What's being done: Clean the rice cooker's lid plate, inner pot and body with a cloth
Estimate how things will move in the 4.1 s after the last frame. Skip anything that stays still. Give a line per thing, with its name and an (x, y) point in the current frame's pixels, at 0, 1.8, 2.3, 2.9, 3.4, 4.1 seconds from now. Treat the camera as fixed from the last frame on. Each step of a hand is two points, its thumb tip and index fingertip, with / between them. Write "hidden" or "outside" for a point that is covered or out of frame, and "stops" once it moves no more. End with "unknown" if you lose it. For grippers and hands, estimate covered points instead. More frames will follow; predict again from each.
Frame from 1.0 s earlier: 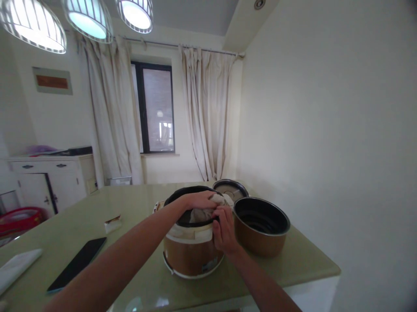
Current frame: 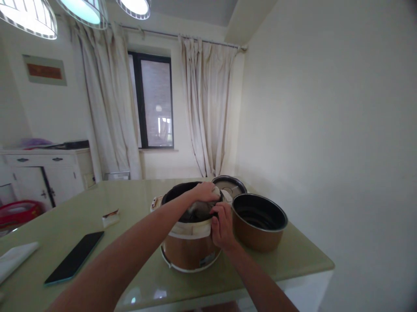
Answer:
beige patterned cloth: (204, 206) hidden (210, 201) (186, 208) (184, 210) (213, 206)

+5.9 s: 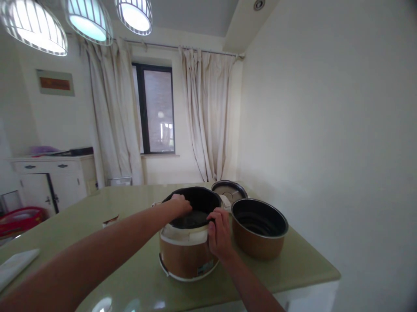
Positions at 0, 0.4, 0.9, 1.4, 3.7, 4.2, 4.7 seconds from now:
beige patterned cloth: hidden (211, 202) (188, 204) (205, 213) (173, 213) (175, 194) (216, 193)
left hand: (187, 211)/(190, 213) (210, 210)/(214, 202) (185, 202)/(193, 202) (204, 218)/(208, 220) unknown
right hand: (212, 222)/(208, 219) (213, 223)/(208, 220) (213, 223)/(208, 220) (213, 224)/(208, 220) (173, 223)/(169, 202) (172, 190)/(171, 182) (214, 191)/(210, 185)

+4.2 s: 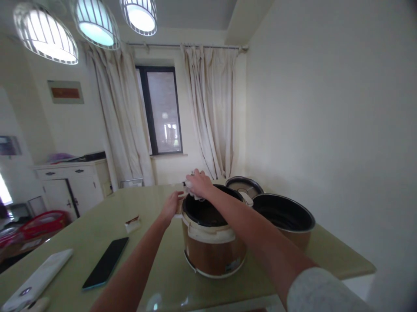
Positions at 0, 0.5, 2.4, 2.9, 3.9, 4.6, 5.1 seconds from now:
beige patterned cloth: (194, 192) (235, 189) (203, 193) (244, 195) (243, 208) (185, 207) (220, 187)
left hand: (179, 190)/(186, 192) (190, 190)/(191, 193) (183, 189)/(186, 193) (188, 194)/(189, 195) (188, 195)/(189, 194) unknown
right hand: (190, 188)/(189, 180) (233, 188)/(228, 182) (199, 183)/(196, 180) (244, 192)/(239, 191) (248, 214)/(233, 201) (185, 209)/(179, 195) (219, 186)/(214, 180)

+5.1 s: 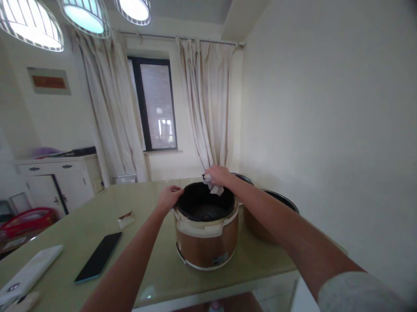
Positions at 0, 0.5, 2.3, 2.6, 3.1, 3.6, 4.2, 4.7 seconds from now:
beige patterned cloth: (212, 184) (235, 189) (216, 205) (227, 192) (200, 197) (207, 199) (219, 202) hidden
left hand: (183, 190)/(182, 191) (182, 190)/(182, 192) (166, 178)/(177, 187) (182, 188)/(182, 192) (179, 188)/(181, 191) (180, 190)/(182, 192) (179, 187)/(181, 192) (224, 227)/(214, 223)
right hand: (212, 182)/(207, 176) (234, 189)/(231, 186) (224, 210)/(207, 206) (231, 190)/(219, 188) (199, 195)/(197, 198) unknown

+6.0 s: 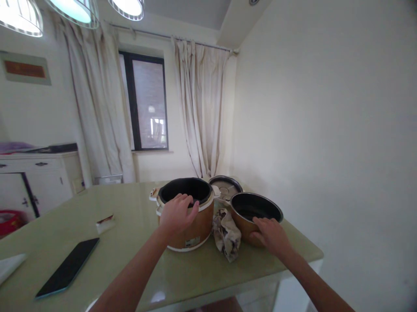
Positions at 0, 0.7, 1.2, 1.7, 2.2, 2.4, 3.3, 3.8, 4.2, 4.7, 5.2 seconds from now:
copper-colored inner pot with black lining: (255, 218) (198, 163) (183, 175) (183, 182) (185, 187) stops
white rice cooker lid: (225, 188) (225, 188) (225, 188) (225, 188) (225, 188) (225, 188) (234, 179) (236, 177) (212, 157) (194, 152) (190, 175)
left hand: (197, 202)/(192, 208) (153, 154)/(162, 155) (164, 168)/(165, 164) (165, 176)/(166, 173) (163, 184)/(167, 184) (163, 186)/(167, 185) (195, 200)/(186, 210) (196, 199)/(189, 209) (190, 160)/(195, 164) (174, 146)/(176, 151) (192, 158)/(188, 152)
right hand: (255, 232)/(252, 223) (204, 179)/(210, 172) (192, 191)/(195, 181) (190, 197)/(195, 190) (186, 204)/(192, 200) (184, 212)/(190, 206) unknown

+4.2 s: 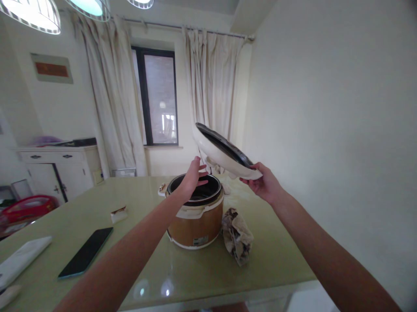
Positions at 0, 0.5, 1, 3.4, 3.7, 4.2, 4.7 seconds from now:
white rice cooker lid: (223, 153) (203, 147) (199, 172) (190, 183) (190, 178) (187, 187) (187, 188)
left hand: (199, 156)/(205, 160) (183, 141)/(185, 146) (202, 154)/(197, 148) (159, 180)/(169, 183) stops
right hand: (250, 168)/(243, 167) (218, 170)/(206, 177) (231, 153)/(227, 157) (192, 170)/(195, 164) (200, 167)/(192, 159) (197, 173)/(189, 166) (195, 175)/(190, 168)

